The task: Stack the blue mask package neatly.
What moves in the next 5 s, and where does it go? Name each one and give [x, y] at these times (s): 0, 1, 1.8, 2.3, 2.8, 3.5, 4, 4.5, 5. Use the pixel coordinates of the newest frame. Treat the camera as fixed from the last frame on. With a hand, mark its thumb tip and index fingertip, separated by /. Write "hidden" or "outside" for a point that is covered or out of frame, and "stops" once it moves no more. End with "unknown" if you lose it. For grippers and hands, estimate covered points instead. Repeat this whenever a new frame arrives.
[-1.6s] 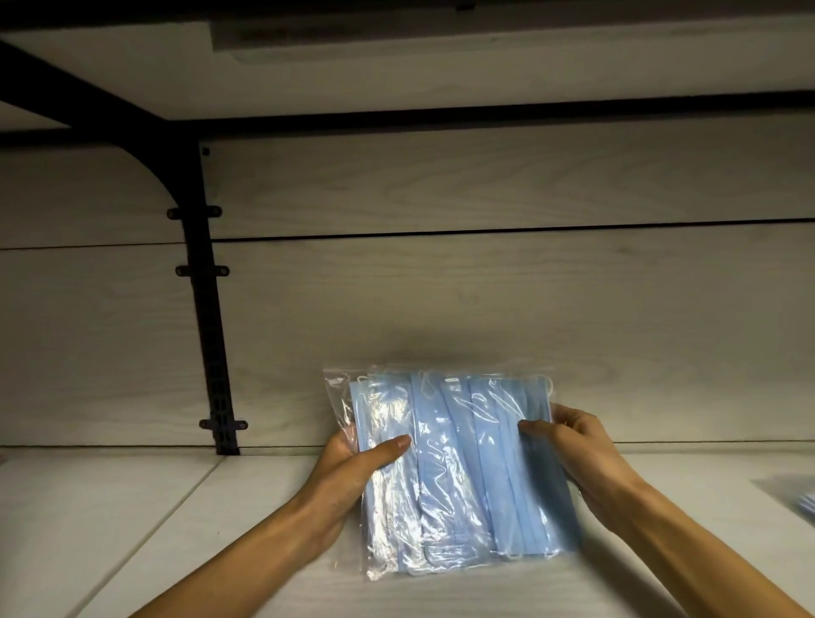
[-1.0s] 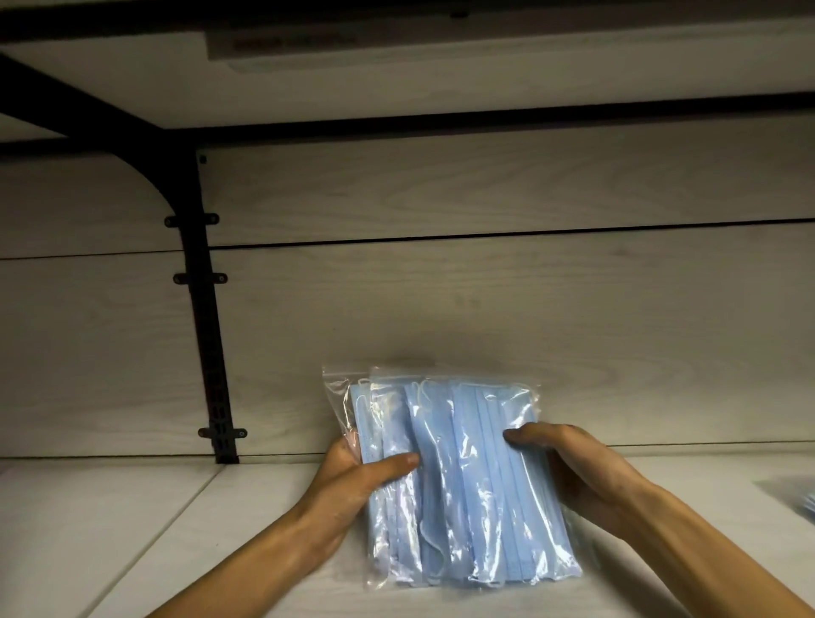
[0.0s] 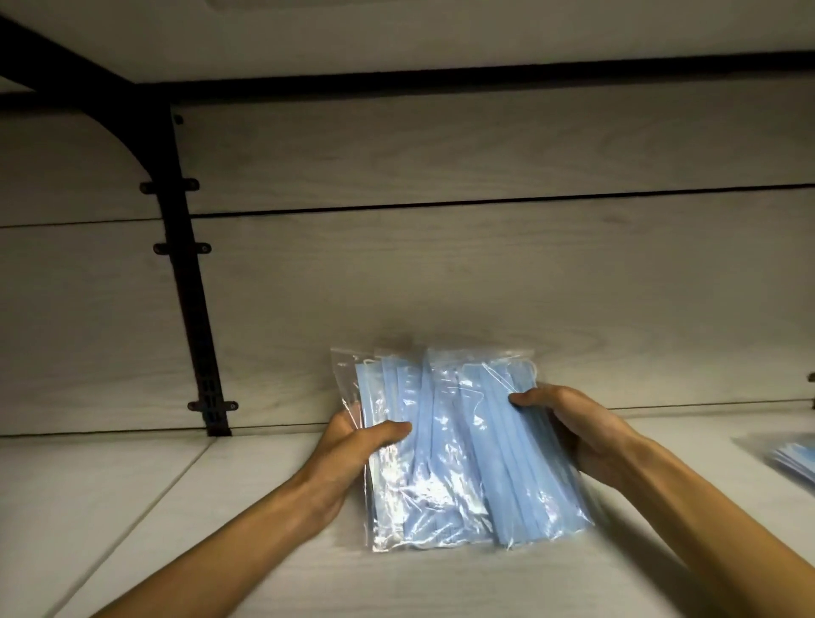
stack of plain blue mask packages: [461, 451] [464, 432] [457, 422] [455, 430] [456, 438] [452, 431] [461, 425] [472, 429] [486, 361]
left hand: [412, 427]/[400, 406] [400, 406]/[400, 394] [407, 412]/[406, 392] [411, 419]/[405, 395] [423, 429]/[418, 406] [452, 449]/[441, 397] [486, 483]/[467, 413] [460, 468]/[460, 443] [435, 371]/[370, 347]
right hand: [507, 399]/[503, 404] [535, 372]/[529, 386] [529, 362]/[520, 362] [516, 367]/[506, 371] [516, 373]/[506, 370] [483, 373]/[495, 335] [492, 391]/[492, 330] [476, 384]/[466, 352] [553, 326]/[550, 333]

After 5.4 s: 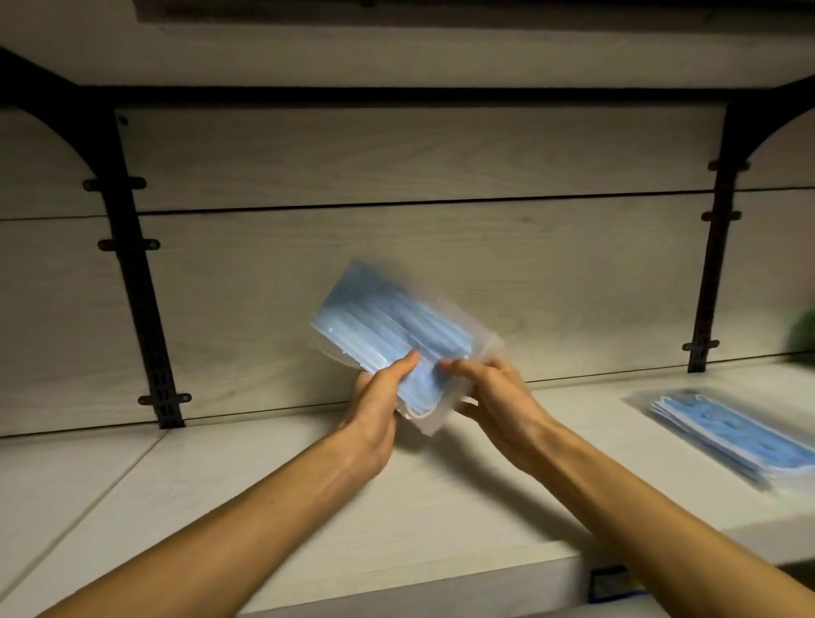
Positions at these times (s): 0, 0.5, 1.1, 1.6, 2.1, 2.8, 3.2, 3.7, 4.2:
stack of plain blue mask packages: [400, 342] [431, 361] [396, 339] [439, 345] [435, 410] [447, 407] [457, 428] [461, 439] [472, 407]
left hand: [421, 355]/[414, 359] [426, 391]/[403, 355] [402, 369]/[395, 351] [384, 366]/[392, 346] [410, 432]/[382, 384] [412, 444]/[402, 385] [410, 412]/[403, 348] [418, 439]/[408, 391] [431, 372]/[439, 344]
right hand: [443, 370]/[436, 360] [458, 411]/[449, 375] [449, 403]/[467, 372] [495, 370]/[489, 353] [496, 409]/[487, 384] [496, 382]/[494, 382] [510, 395]/[505, 382] [526, 420]/[526, 392] [569, 398]/[550, 362]

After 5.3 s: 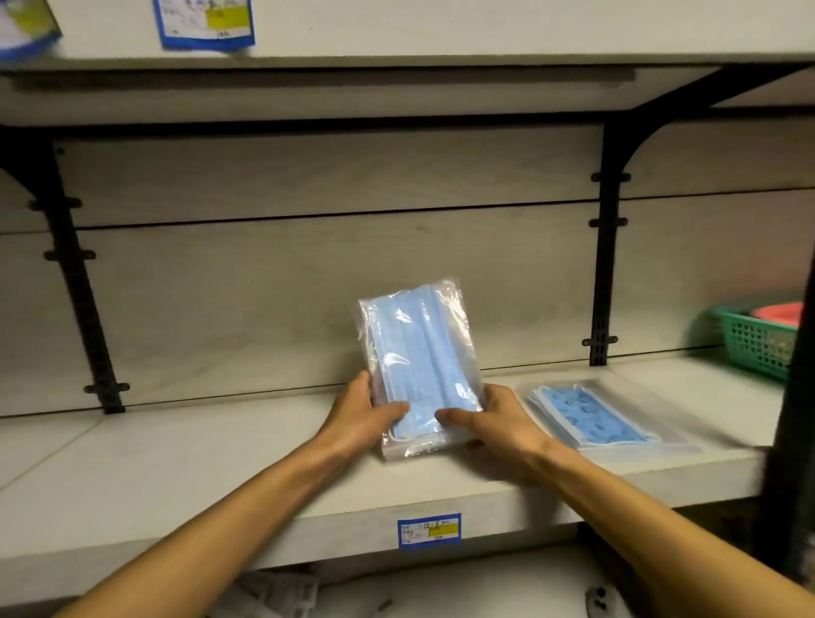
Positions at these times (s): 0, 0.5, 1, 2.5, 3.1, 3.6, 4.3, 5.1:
stack of plain blue mask packages: [419, 366] [436, 370] [436, 377] [437, 371] [418, 374] [415, 418] [400, 439] [423, 364]
single plain blue mask package: hidden hidden hidden [487, 356] [480, 351] [496, 261] [413, 424] hidden
left hand: [406, 406]/[394, 380] [408, 412]/[407, 381] [408, 417]/[414, 393] [411, 411]/[416, 392] [397, 409]/[399, 391] [387, 438]/[397, 427] [371, 413]/[383, 420] [406, 378]/[405, 370]
right hand: [436, 411]/[448, 391] [492, 371]/[475, 366] [505, 324]/[494, 324] [493, 294]/[481, 298] [515, 285]/[508, 277] [566, 244]/[565, 231] [438, 433]/[452, 438] [440, 396]/[442, 376]

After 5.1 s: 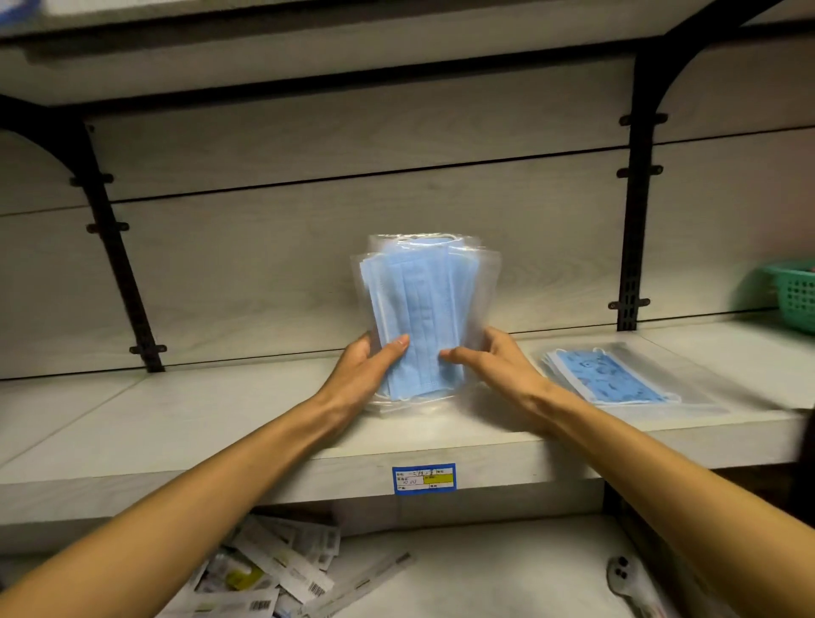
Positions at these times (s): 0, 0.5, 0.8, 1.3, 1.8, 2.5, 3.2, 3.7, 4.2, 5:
stack of plain blue mask packages: [424, 321] [410, 303] [411, 335] [399, 300] [431, 367] [429, 376] [421, 326] [463, 379] [449, 390] [427, 391]
left hand: [406, 334]/[407, 328] [396, 282]/[386, 280] [418, 326]/[402, 313] [400, 290]/[403, 295] [389, 389]/[379, 364] [396, 405]/[380, 361] [372, 318]/[384, 271] [451, 386]/[444, 387] [432, 394]/[405, 394] [394, 393]/[381, 405]
right hand: [441, 353]/[444, 334] [443, 324]/[445, 290] [441, 373]/[439, 325] [433, 348]/[435, 340] [486, 366]/[480, 346] [482, 372]/[485, 358] [478, 333]/[474, 324] [472, 376]/[490, 372] [449, 402]/[481, 378] [451, 382]/[469, 370]

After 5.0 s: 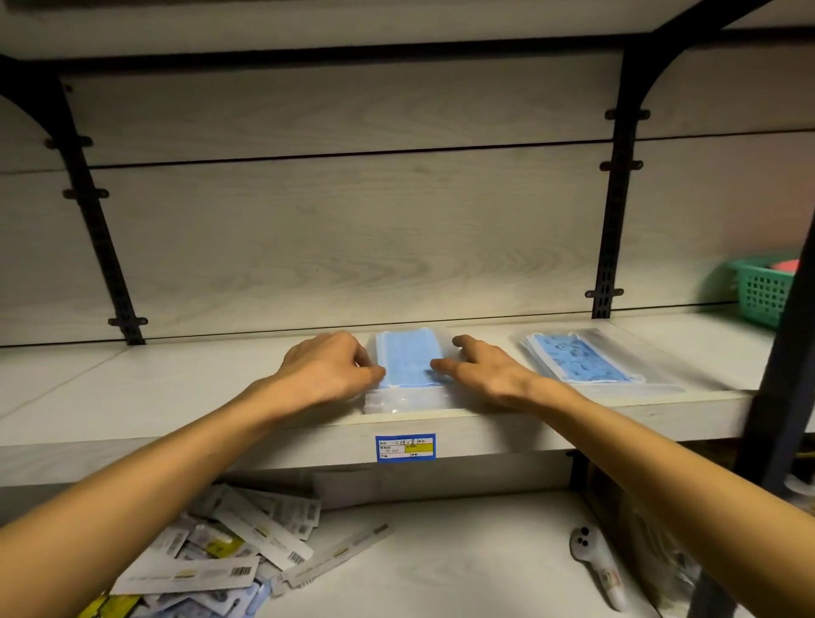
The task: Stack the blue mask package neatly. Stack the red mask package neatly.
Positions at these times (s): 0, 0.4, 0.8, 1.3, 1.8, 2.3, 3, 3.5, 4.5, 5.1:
stack of plain blue mask packages: [411, 364] [408, 362] [408, 362] [364, 376] hidden hidden hidden hidden hidden hidden
left hand: [380, 368]/[367, 379] [399, 357]/[389, 336] [394, 354]/[384, 331] [83, 438]/[103, 402] outside outside outside outside outside outside
right hand: [434, 360]/[451, 349] [423, 355]/[418, 336] [422, 351]/[422, 337] [148, 421]/[166, 365] outside outside outside outside outside outside

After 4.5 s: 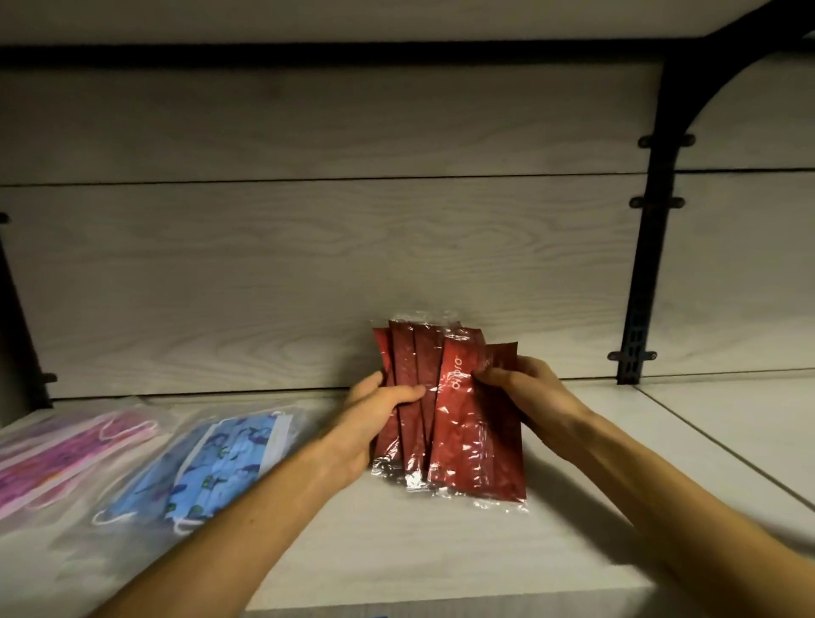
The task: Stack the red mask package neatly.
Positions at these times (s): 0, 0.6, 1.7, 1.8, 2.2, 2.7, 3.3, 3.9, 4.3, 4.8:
stack of red mask packages: [439, 410] [426, 412] [429, 429] [426, 429] [416, 413] [424, 419] [419, 416] [424, 414] [419, 413] [411, 411]
single red mask package: [476, 420] [524, 362] [453, 360] [450, 365] [484, 367] [487, 376] [480, 389] [541, 367] [497, 395] [506, 375]
left hand: [426, 394]/[410, 382] [414, 400]/[410, 397] [421, 371]/[401, 378] [418, 364]/[405, 376] [416, 398]/[397, 389] [416, 397]/[421, 398] [442, 394]/[412, 385] [413, 378]/[414, 390] [424, 371]/[403, 378] [422, 375]/[407, 378]
right hand: [478, 373]/[473, 370] [558, 344]/[562, 344] [483, 359]/[519, 311] [469, 386]/[495, 333] [478, 385]/[487, 381] [491, 391]/[489, 392] [476, 396]/[470, 400] [529, 353]/[526, 358] [488, 391]/[485, 397] [499, 368]/[489, 372]

